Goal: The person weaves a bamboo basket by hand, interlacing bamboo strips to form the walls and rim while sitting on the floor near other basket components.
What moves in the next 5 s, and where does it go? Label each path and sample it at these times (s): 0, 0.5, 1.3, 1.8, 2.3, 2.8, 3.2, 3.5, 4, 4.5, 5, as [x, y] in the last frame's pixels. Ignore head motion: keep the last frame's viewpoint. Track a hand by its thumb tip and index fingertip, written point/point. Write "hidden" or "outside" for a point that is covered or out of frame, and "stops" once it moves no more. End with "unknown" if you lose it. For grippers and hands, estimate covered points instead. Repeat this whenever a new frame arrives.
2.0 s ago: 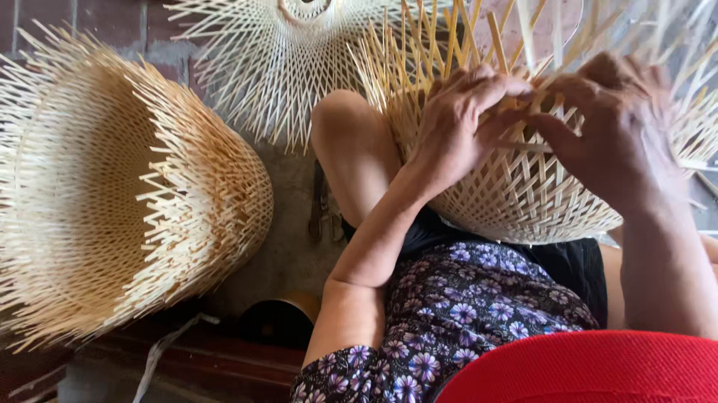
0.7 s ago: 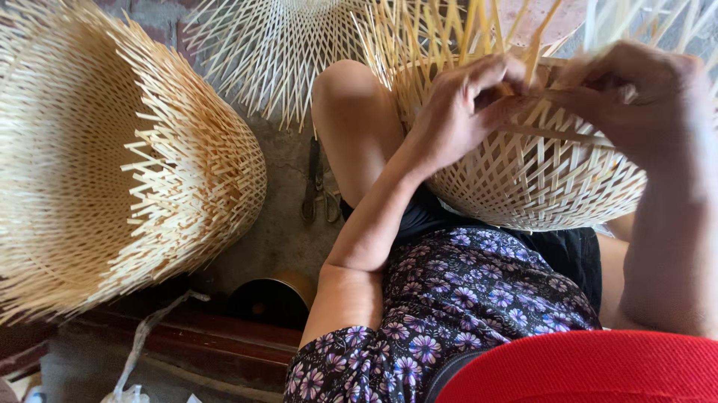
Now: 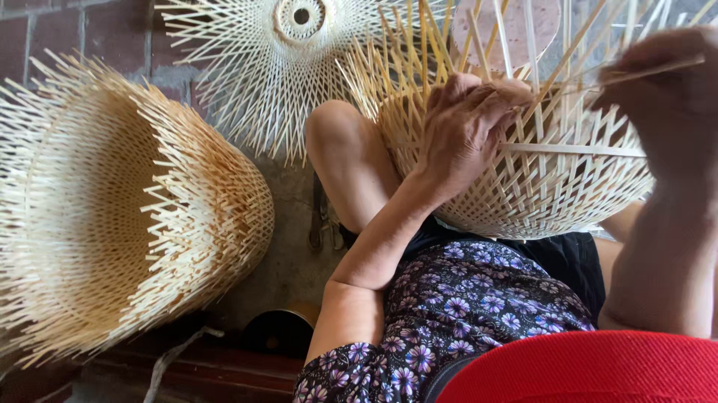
partly woven bamboo basket: [525, 151] [532, 157] [537, 161] [535, 162] [536, 161] [534, 159] [535, 158] [535, 154] [530, 154] [527, 158] [523, 152]
left hand: [518, 110]/[526, 99] [533, 118]/[531, 83] [545, 114]/[538, 78] [544, 110]/[545, 89] [543, 117]/[541, 90] [539, 115]/[537, 87] [541, 112]/[536, 96] [531, 108]/[529, 87] [534, 108]/[522, 78] [521, 114]/[523, 96] [473, 109]/[462, 80]
right hand: [605, 79]/[624, 65] [593, 140]/[606, 134] [579, 149]/[591, 123] [562, 105]/[570, 73] [571, 100]/[586, 81] [560, 96]/[576, 84] [552, 88]/[562, 75] [551, 85]/[571, 70] [545, 87]/[562, 68] [524, 96]/[527, 61] [537, 82]/[555, 75]

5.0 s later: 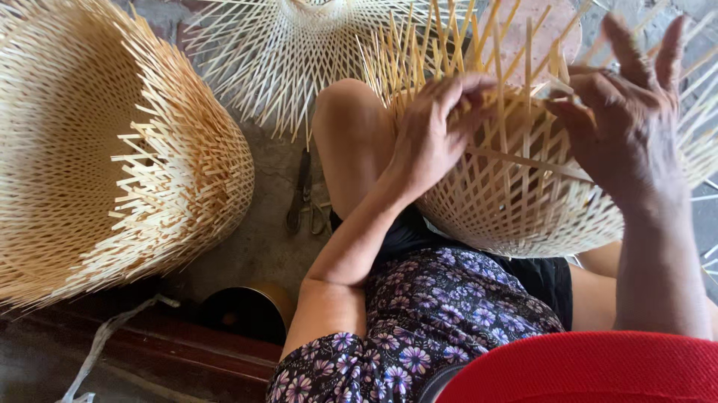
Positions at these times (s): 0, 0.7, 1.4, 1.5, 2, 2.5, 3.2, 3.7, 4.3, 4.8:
left hand: [490, 118]/[489, 86] [510, 119]/[509, 94] [502, 119]/[504, 113] [498, 112]/[501, 93] [494, 137]/[491, 132] [507, 141]/[505, 130] [510, 134]/[510, 128] [505, 104]/[506, 79] [495, 115]/[491, 105] [494, 111]/[494, 107]
right hand: [555, 104]/[572, 100] [545, 115]/[565, 84] [560, 120]/[576, 109] [551, 114]/[571, 103] [537, 136]/[555, 104] [513, 130]/[527, 107] [527, 106]/[545, 82] [539, 113]/[550, 104] [555, 110]/[567, 92] [516, 109]/[542, 94]

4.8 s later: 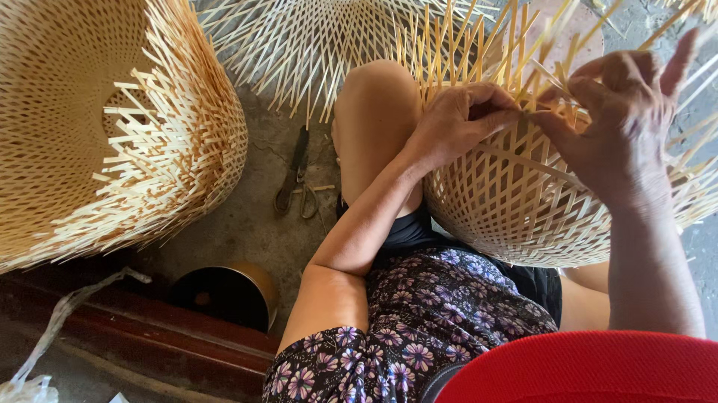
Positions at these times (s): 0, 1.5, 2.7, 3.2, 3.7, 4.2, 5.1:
partly woven bamboo basket: [544, 177] [546, 161] [521, 171] [542, 170] [527, 177] [576, 172] [558, 176]
left hand: [513, 120]/[511, 116] [420, 100]/[392, 65] [369, 80]/[367, 95] [387, 67]/[384, 81] [391, 55]/[372, 44] [518, 113]/[515, 103] [557, 157]/[565, 148]
right hand: [534, 122]/[561, 111] [624, 166]/[681, 148] [643, 192]/[690, 180] [672, 199]/[644, 172] [588, 156]/[572, 146] [626, 189]/[623, 181] [567, 147]/[586, 137]

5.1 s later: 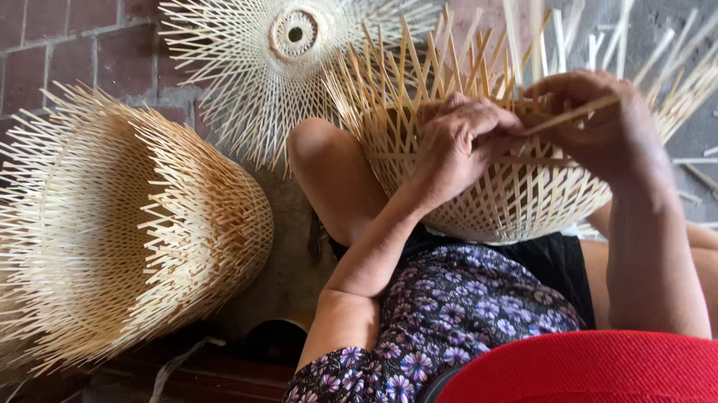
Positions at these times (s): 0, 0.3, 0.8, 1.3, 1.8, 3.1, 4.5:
partly woven bamboo basket: [510, 162] [504, 160] [499, 156] [502, 154] [495, 155] stops
left hand: [516, 139]/[517, 129] [512, 131]/[514, 110] [491, 129]/[488, 101] [494, 133]/[488, 126] [496, 118]/[493, 91] [484, 117]/[481, 105] [469, 115]/[467, 103]
right hand: [526, 124]/[541, 108] [539, 117]/[549, 122] [544, 121]/[557, 113] [533, 107]/[549, 92] [519, 114]/[538, 90] [510, 102]/[527, 95] [500, 96]/[509, 89]

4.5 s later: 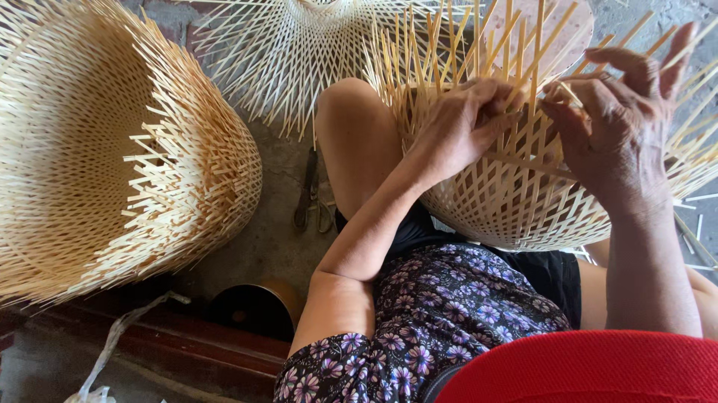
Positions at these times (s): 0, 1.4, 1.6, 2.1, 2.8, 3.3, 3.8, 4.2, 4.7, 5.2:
partly woven bamboo basket: [533, 162] [534, 166] [535, 164] [525, 160] [523, 159] [555, 162] [534, 157] [517, 151] [526, 155] [519, 167]
left hand: [507, 119]/[508, 108] [500, 111]/[503, 90] [489, 114]/[488, 96] [477, 187]/[470, 157] [469, 182]/[466, 157] [453, 98]/[431, 61] [421, 86]/[379, 55] [351, 75]/[345, 71] [381, 80]/[381, 82] [380, 83]/[366, 70]
right hand: [548, 106]/[558, 101] [517, 102]/[548, 75] [549, 106]/[624, 39] [523, 162]/[525, 154] [550, 168]/[567, 162] [707, 179]/outside [676, 173]/[679, 163] [670, 165]/[668, 152] [705, 177]/[686, 149] [677, 176]/[673, 153]

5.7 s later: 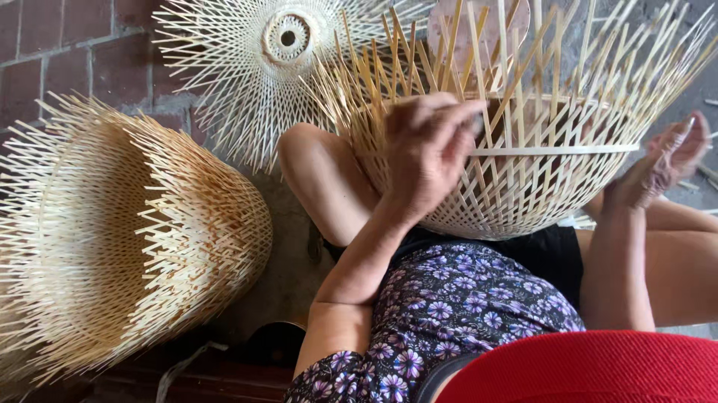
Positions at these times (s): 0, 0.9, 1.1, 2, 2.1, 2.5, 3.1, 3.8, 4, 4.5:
left hand: [478, 122]/[476, 100] [500, 125]/[498, 95] [500, 126]/[501, 93] [516, 128]/[508, 113] [515, 121]/[508, 104] [504, 115]/[506, 107] [515, 111]/[511, 84] [490, 98]/[486, 82] [492, 112]/[486, 106] [466, 130]/[454, 92]
right hand: [686, 118]/[707, 106] [507, 107]/[531, 64] [503, 107]/[520, 83] [528, 102]/[530, 90] [529, 93]/[533, 80] [517, 93]/[529, 87] [530, 79]/[542, 74] [509, 82]/[529, 72] [520, 78]/[535, 65] [505, 71]/[509, 61]

